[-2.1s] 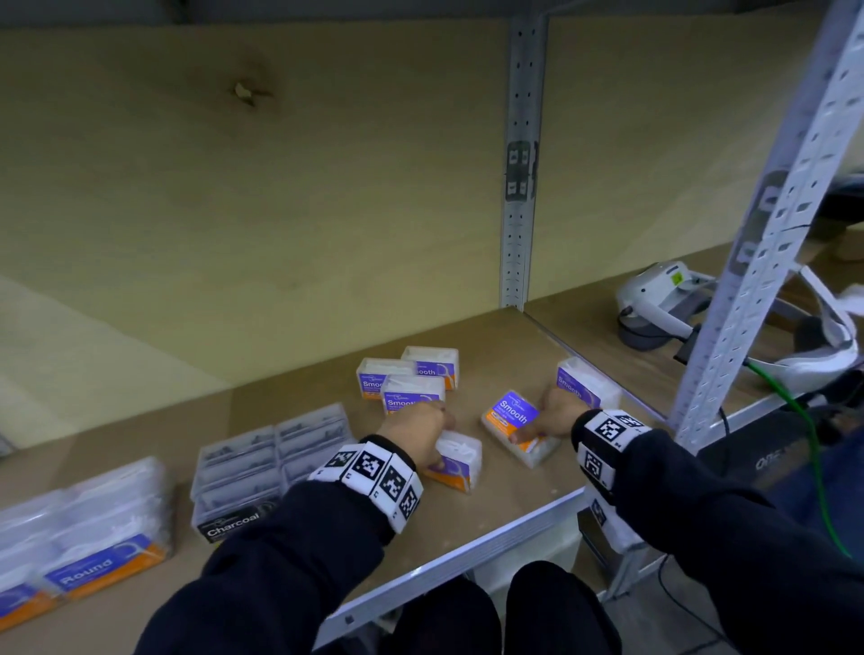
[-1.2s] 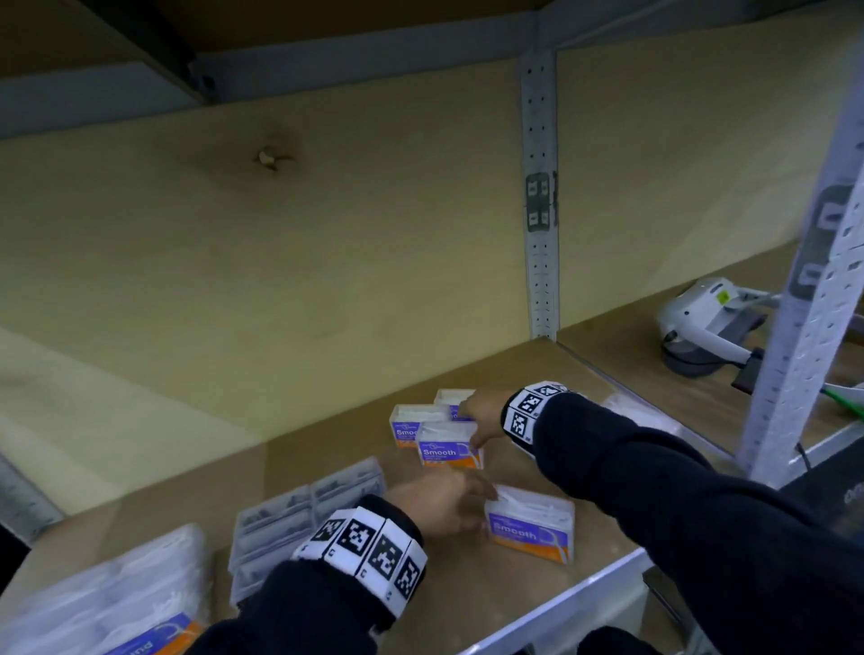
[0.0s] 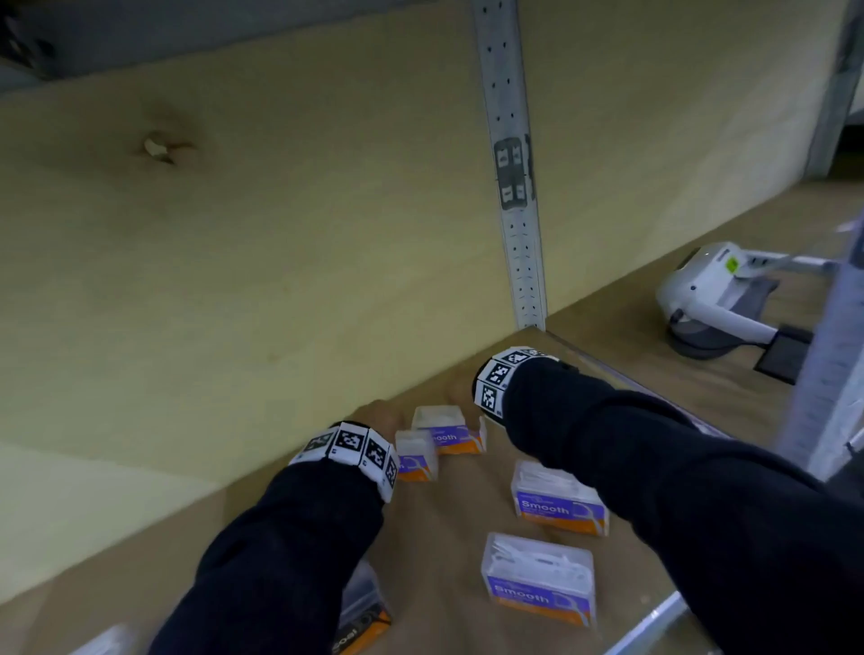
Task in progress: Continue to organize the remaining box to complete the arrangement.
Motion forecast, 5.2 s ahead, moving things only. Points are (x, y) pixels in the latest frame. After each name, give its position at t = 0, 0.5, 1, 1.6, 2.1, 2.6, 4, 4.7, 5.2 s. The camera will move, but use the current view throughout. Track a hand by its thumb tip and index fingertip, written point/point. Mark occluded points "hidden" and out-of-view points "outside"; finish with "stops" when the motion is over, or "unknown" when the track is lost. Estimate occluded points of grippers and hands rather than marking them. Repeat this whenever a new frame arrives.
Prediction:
Smooth floss pick box, purple and orange label: (416, 456) (417, 467) (419, 479) (411, 482) stops
Smooth floss pick box, purple and orange label: (450, 429) (459, 435) (474, 443) (462, 452) (462, 452) (462, 452) (487, 430) (474, 431) (474, 431)
Smooth floss pick box, purple and orange label: (559, 498) (559, 498) (559, 498) (561, 484) (498, 449) (494, 456) (501, 463) (495, 456) (495, 456)
Smooth floss pick box, purple and orange label: (539, 578) (539, 578) (539, 578) (544, 585) (448, 507) (444, 498) hidden (456, 546) (456, 546)
Smooth floss pick box, purple and orange label: hidden (620, 480) (620, 480) (620, 480) hidden hidden hidden (635, 465) (564, 490)
Smooth floss pick box, purple and orange label: hidden hidden hidden hidden hidden hidden hidden (655, 430) (607, 450)

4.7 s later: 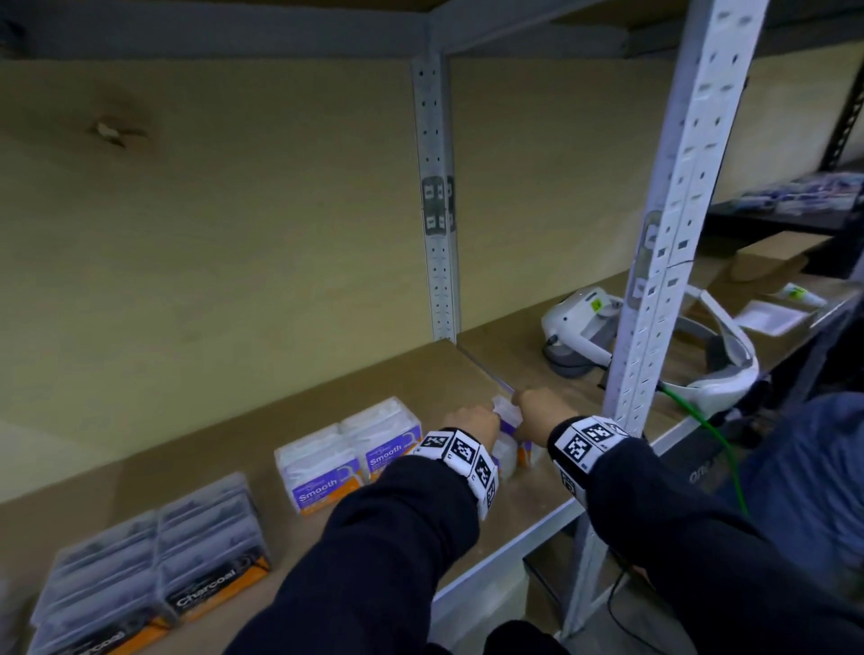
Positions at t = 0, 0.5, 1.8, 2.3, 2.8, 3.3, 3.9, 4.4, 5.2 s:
Smooth floss pick box, purple and orange label: (311, 451) (311, 451) (311, 451) (304, 452) (298, 453) (293, 454) (312, 449) stops
Smooth floss pick box, purple and orange label: (324, 479) (324, 479) (324, 479) (336, 469) (344, 462) (347, 462) (337, 460) stops
Smooth floss pick box, purple and orange label: (504, 456) (442, 473) (352, 491) (355, 494) (358, 497) (356, 496) (354, 494) (345, 498) (354, 488)
Smooth floss pick box, purple and orange label: (513, 423) (472, 433) (398, 463) (402, 467) (405, 471) (406, 473) (402, 472) (393, 479) (405, 470)
left hand: (480, 427)/(482, 417) (423, 469)/(415, 449) (328, 493)/(320, 472) unknown
right hand: (518, 422)/(518, 401) (484, 433)/(487, 416) (412, 456)/(383, 426) unknown

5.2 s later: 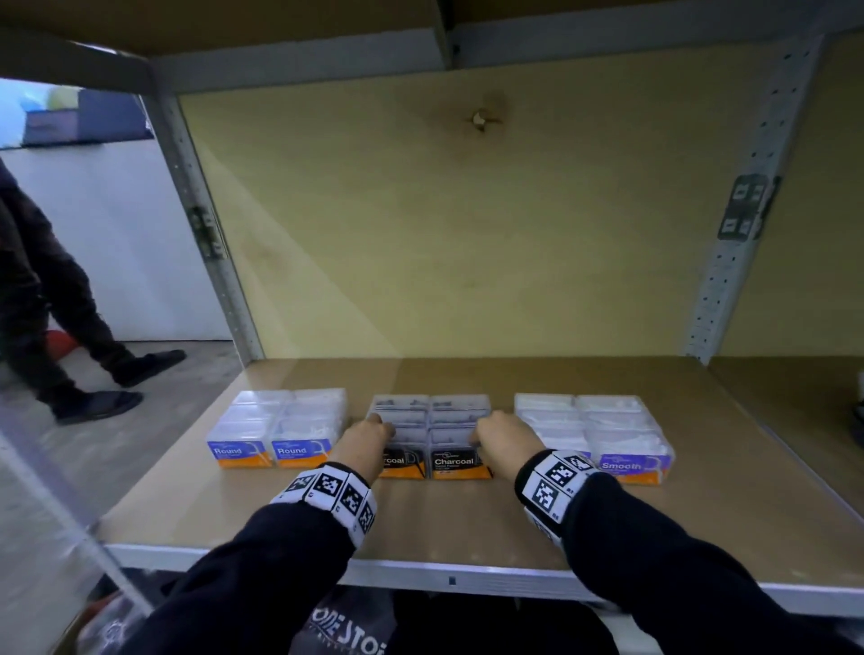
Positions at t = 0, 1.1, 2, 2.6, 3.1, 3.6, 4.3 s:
left hand: (374, 445)/(389, 422) (390, 473)/(395, 389) (390, 464)/(399, 388) (385, 469)/(393, 385) (244, 469)/(250, 393) (241, 453)/(262, 394) (241, 466)/(256, 385)
right hand: (490, 442)/(477, 442) (464, 459)/(456, 390) (458, 470)/(458, 389) (429, 459)/(433, 376) (318, 455)/(324, 387) (320, 427)/(328, 394) (312, 425)/(320, 386)

